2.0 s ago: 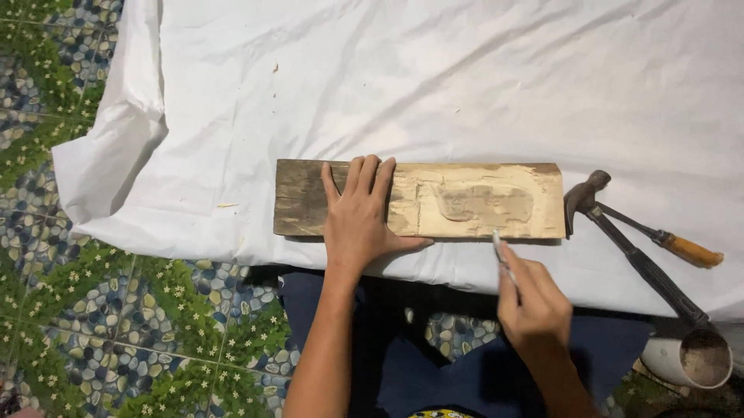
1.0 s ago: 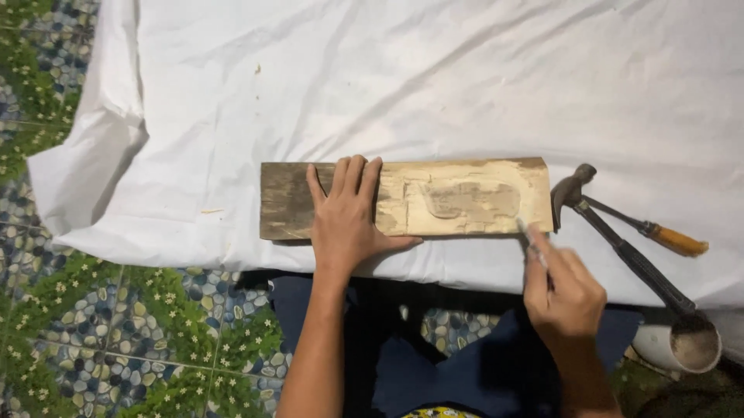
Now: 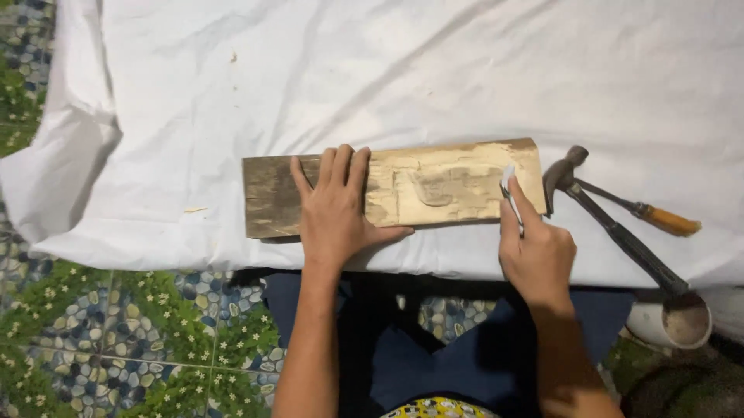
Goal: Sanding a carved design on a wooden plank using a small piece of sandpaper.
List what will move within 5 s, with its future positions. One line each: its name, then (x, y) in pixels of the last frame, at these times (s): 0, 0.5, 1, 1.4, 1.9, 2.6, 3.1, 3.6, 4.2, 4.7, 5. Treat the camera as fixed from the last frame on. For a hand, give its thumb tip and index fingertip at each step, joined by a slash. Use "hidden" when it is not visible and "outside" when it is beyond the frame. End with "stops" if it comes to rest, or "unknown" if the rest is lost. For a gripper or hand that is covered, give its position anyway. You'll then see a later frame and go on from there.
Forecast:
small folded piece of sandpaper: (508, 186) (501, 204) (505, 186) (506, 176) (503, 204) (505, 200) (507, 184) (503, 188) (504, 176) (505, 198) (503, 180)
left hand: (402, 235)/(366, 151) (456, 232)/(403, 153) (455, 228)/(404, 154) (449, 234)/(408, 150) (446, 235)/(409, 152) (448, 236)/(411, 154) (453, 228)/(405, 151) (446, 235)/(409, 150) stops
right hand: (510, 208)/(512, 182) (496, 225)/(504, 198) (504, 207)/(506, 182) (503, 190)/(508, 168) (499, 229)/(507, 201) (497, 228)/(508, 197) (504, 205)/(505, 173) (499, 217)/(506, 186) (503, 197)/(507, 167) (508, 223)/(508, 192) (508, 200)/(502, 171)

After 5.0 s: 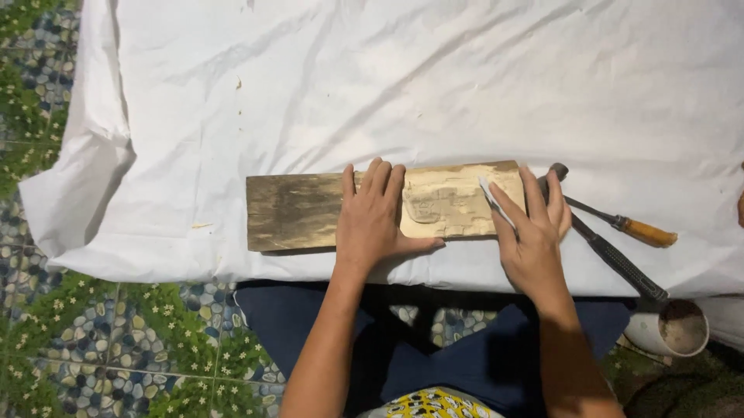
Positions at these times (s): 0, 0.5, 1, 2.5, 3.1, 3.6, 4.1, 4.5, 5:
small folded piece of sandpaper: (489, 195) (494, 193) (480, 191) (420, 190) (413, 185) (416, 182) (414, 184) (426, 175) (413, 176)
left hand: (441, 248)/(403, 169) (444, 242)/(398, 167) (445, 241)/(399, 166) (386, 251)/(342, 171) stops
right hand: (494, 214)/(488, 187) (507, 210)/(492, 188) (497, 205)/(476, 185) (419, 195)/(418, 188) (412, 189)/(410, 184) (416, 189)/(414, 182) (414, 192)/(410, 183) (425, 181)/(424, 177) (414, 182)/(416, 177)

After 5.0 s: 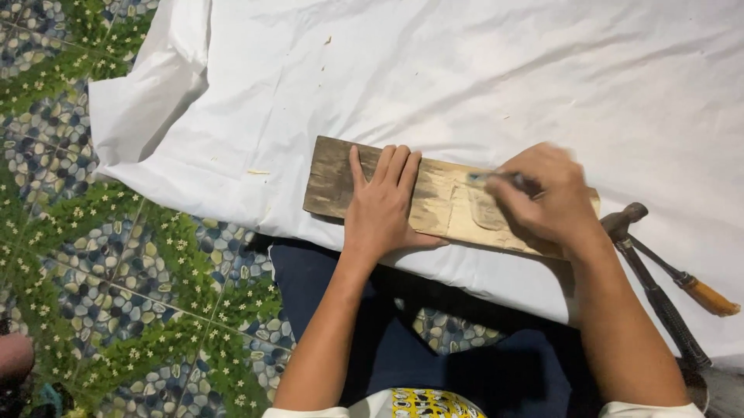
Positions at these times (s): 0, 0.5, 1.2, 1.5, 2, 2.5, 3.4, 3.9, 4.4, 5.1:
small folded piece of sandpaper: (491, 178) (501, 170) (503, 189) (502, 190) (505, 191) (500, 192) (505, 192) (512, 182) (499, 193) (481, 187)
left hand: (434, 245)/(418, 155) (436, 245)/(419, 155) (449, 240)/(415, 152) (448, 240)/(417, 152) (448, 240)/(418, 151) (450, 239)/(417, 152) (448, 242)/(416, 152) (448, 242)/(418, 153) (447, 242)/(418, 151) (438, 245)/(420, 157)
right hand: (490, 184)/(494, 179) (501, 175)/(504, 173) (505, 193)/(504, 190) (501, 197)/(496, 192) (500, 195)/(496, 190) (497, 200)/(491, 195) (508, 197)/(502, 193) (508, 185)/(506, 182) (501, 197)/(494, 192) (480, 191)/(476, 188)

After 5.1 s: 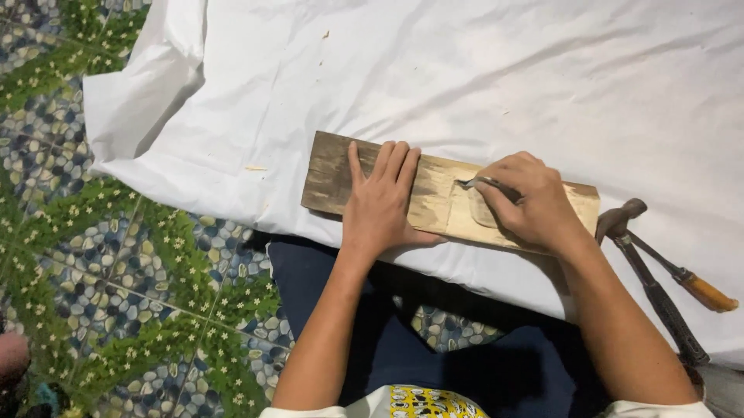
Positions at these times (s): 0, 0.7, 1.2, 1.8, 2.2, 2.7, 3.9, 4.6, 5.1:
small folded piece of sandpaper: (479, 182) (459, 202) (464, 203) (474, 231) (478, 233) (480, 248) (517, 245) (523, 252) (526, 255)
right hand: (477, 187)/(473, 183) (455, 214)/(463, 208) (465, 202)/(464, 209) (476, 225)/(478, 239) (485, 232)/(485, 241) (490, 253)/(485, 253) (514, 245)/(517, 265) (516, 251)/(520, 270) (517, 255)/(522, 276)

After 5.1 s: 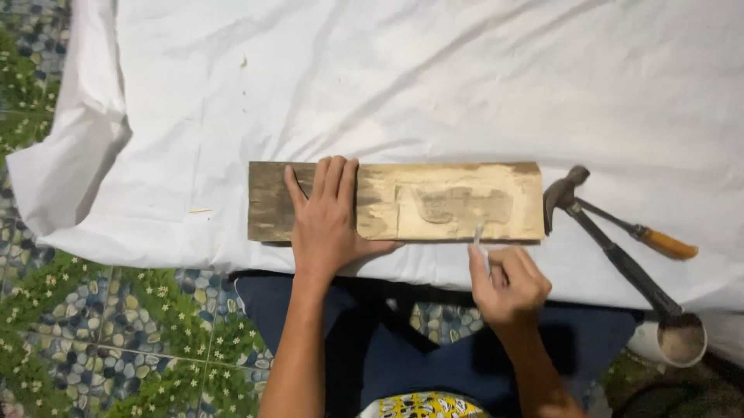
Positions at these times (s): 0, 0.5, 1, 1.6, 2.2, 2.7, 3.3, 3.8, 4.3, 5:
small folded piece of sandpaper: (481, 245) (510, 231) (504, 249) (521, 190) (503, 187) (488, 183) (486, 182) (461, 183) (454, 184) (458, 180)
right hand: (473, 247)/(482, 267) (503, 236)/(508, 252) (499, 256)/(507, 272) (517, 191)/(525, 202) (509, 190)/(509, 189) (495, 187)/(494, 188) (496, 188)/(493, 182) (469, 185)/(466, 182) (460, 189)/(453, 182) (464, 185)/(460, 177)

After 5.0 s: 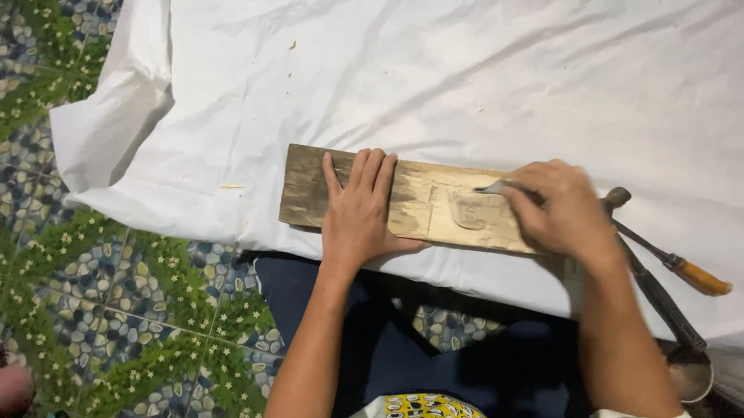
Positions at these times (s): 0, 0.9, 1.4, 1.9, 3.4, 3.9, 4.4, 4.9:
small folded piece of sandpaper: (496, 187) (463, 182) (458, 185) (438, 187) (419, 252) (443, 217) (440, 217) (438, 233)
left hand: (429, 242)/(389, 153) (418, 247)/(394, 157) (419, 248)/(395, 158) (419, 245)/(395, 156) (410, 248)/(393, 156) (418, 245)/(395, 158) stops
right hand: (503, 192)/(498, 184) (468, 185)/(466, 179) (455, 192)/(457, 188) (432, 197)/(437, 200) (432, 268)/(427, 261) (451, 241)/(442, 221) (448, 237)/(440, 221) (433, 251)/(433, 240)

